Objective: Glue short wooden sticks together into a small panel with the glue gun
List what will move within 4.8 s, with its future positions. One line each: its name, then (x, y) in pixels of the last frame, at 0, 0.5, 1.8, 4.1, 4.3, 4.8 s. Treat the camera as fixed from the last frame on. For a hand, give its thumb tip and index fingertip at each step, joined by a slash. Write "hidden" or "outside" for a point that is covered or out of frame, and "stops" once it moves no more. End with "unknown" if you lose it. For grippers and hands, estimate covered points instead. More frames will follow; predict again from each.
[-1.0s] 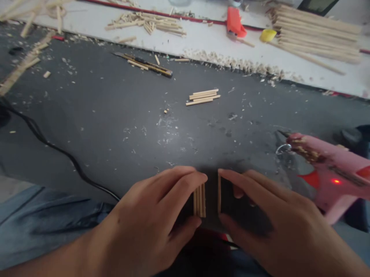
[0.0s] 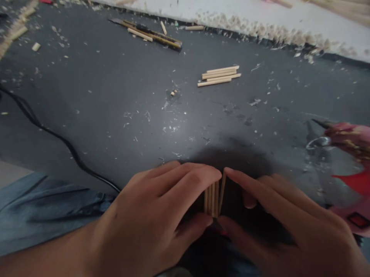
small panel of glued wooden sticks: (212, 197) (215, 193) (226, 196) (227, 197) (228, 198) (251, 157)
single short wooden stick: (222, 193) (223, 193) (234, 198) (232, 197) (237, 198) (264, 149)
left hand: (203, 205)/(220, 180) (202, 206)/(216, 205) (214, 212)/(222, 205) (209, 206)/(230, 197) (211, 203)/(236, 183) unknown
right hand: (234, 201)/(225, 175) (240, 202)/(222, 180) (250, 208)/(236, 179) (245, 211)/(236, 181) (250, 217)/(251, 162) (275, 203)/(270, 171)

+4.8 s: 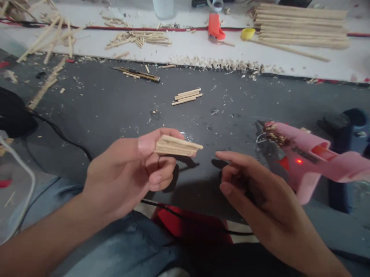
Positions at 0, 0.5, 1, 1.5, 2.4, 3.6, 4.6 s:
small panel of glued wooden sticks: (176, 146) (208, 160) (217, 169) (207, 184) (207, 182) (202, 181) (205, 202)
single short wooden stick: (182, 142) (215, 154) (224, 164) (214, 182) (214, 177) (207, 176) (210, 198)
left hand: (169, 150)/(180, 149) (199, 144)/(214, 173) (207, 161)/(214, 177) (229, 212)/(222, 188) (220, 187)/(211, 198) (219, 195)/(217, 190) (215, 210)/(210, 218)
right hand: (224, 183)/(215, 160) (230, 179)/(225, 171) (229, 186)/(231, 171) (223, 191)/(222, 200) (220, 183)/(232, 218) (223, 187)/(230, 222) (222, 189)/(221, 223)

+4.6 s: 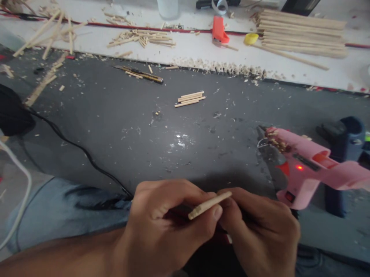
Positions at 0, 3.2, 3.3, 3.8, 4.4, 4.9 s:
small panel of glued wooden sticks: (208, 206) (216, 198) (214, 186) (209, 157) (213, 175) (206, 177)
left hand: (219, 214)/(215, 223) (204, 196)/(219, 204) (211, 187)/(218, 188) (212, 163)/(210, 145) (215, 179)/(216, 170) (193, 175)/(201, 175)
right hand: (225, 193)/(224, 227) (185, 229)/(188, 216) (188, 242)/(188, 225) (201, 246)/(205, 233) (246, 214)/(246, 228) (219, 182)/(214, 178)

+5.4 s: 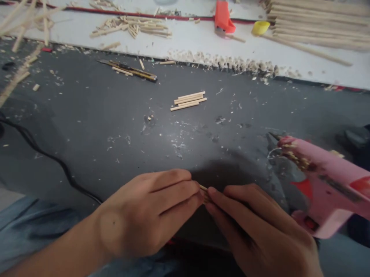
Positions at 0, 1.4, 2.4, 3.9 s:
small panel of glued wooden sticks: (202, 192) (204, 200) hidden hidden
right hand: (220, 201)/(208, 198) outside unknown

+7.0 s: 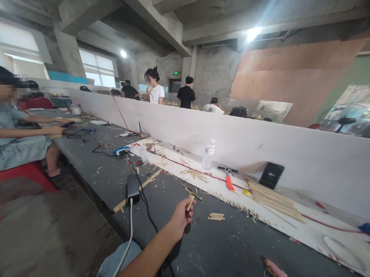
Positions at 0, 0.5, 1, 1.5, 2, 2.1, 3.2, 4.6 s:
small panel of glued wooden sticks: (190, 202) (200, 214) (225, 256) (219, 272) outside outside (221, 268) outside
left hand: (194, 198)/(195, 199) (206, 210)/(207, 211) (235, 259)/(232, 265) (220, 264)/(220, 246) (210, 245)/(217, 241) (210, 246)/(216, 241) outside/(221, 270) outside

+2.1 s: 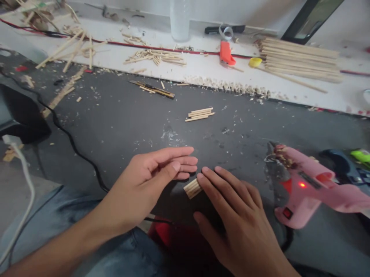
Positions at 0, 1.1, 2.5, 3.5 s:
small panel of glued wooden sticks: (194, 188) (204, 177) (209, 188) (204, 201)
left hand: (185, 163)/(197, 152) (192, 195)/(204, 182) (207, 189)/(209, 194) (207, 207)/(201, 212)
right hand: (204, 209)/(197, 180) (215, 193)/(212, 177) (216, 189)/(218, 194) (225, 199)/(227, 221)

